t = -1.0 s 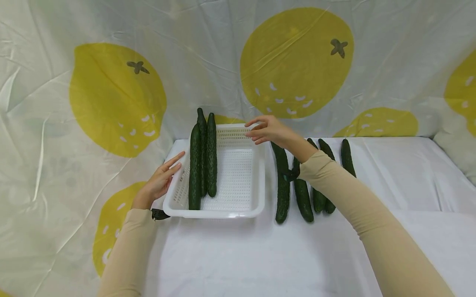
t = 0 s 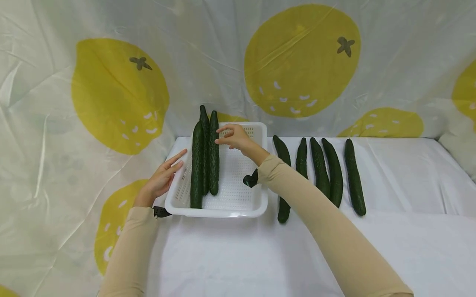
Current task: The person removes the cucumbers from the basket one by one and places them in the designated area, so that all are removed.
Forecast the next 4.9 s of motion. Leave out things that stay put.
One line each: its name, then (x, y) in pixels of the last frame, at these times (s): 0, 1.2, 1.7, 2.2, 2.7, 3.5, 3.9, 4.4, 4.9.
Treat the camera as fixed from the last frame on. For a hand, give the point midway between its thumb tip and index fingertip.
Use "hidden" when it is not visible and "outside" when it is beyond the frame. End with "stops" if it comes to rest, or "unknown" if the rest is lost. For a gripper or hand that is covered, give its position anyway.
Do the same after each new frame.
dark green cucumber: (213, 153) (213, 154) (214, 154) (214, 154) (213, 152) (233, 147) (249, 150) (270, 152) (291, 155)
right hand: (212, 136) (203, 144) (205, 144) (206, 143) (204, 139) (223, 132) (241, 134) (262, 136) (283, 139)

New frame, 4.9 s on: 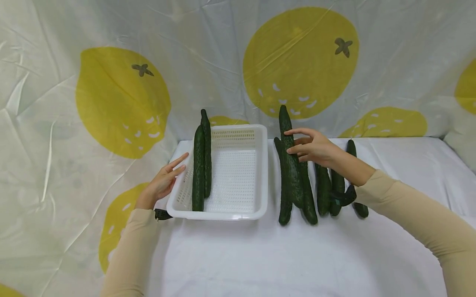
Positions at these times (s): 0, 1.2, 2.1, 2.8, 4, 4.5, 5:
dark green cucumber: (291, 157) (335, 166) (366, 172) (377, 175) stops
right hand: (282, 141) (327, 149) (356, 155) (368, 159) (368, 163) stops

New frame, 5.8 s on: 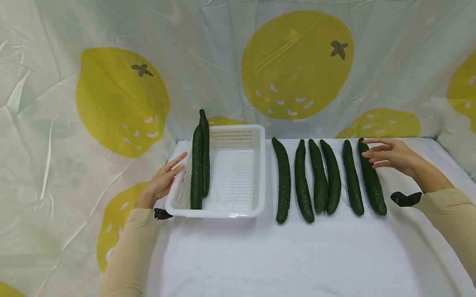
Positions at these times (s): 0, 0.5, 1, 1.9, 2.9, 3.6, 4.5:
right hand: (361, 148) (341, 141) (306, 134) (261, 140) (224, 138) (200, 147) (192, 152)

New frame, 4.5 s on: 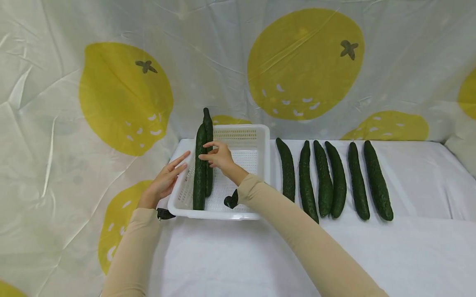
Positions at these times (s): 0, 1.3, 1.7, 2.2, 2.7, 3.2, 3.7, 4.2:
long thick dark green cucumber: (200, 167) (200, 167) (200, 167) (202, 167) (202, 164) (207, 160) (213, 153) (228, 152)
right hand: (196, 152) (188, 158) (189, 157) (191, 157) (192, 152) (197, 145) (205, 134) (224, 127)

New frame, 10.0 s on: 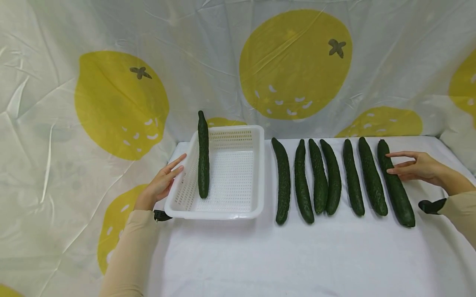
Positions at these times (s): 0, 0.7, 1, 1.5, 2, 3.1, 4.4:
right hand: (384, 164) (392, 156) (384, 148) (355, 140) (335, 138) (296, 129) (236, 133)

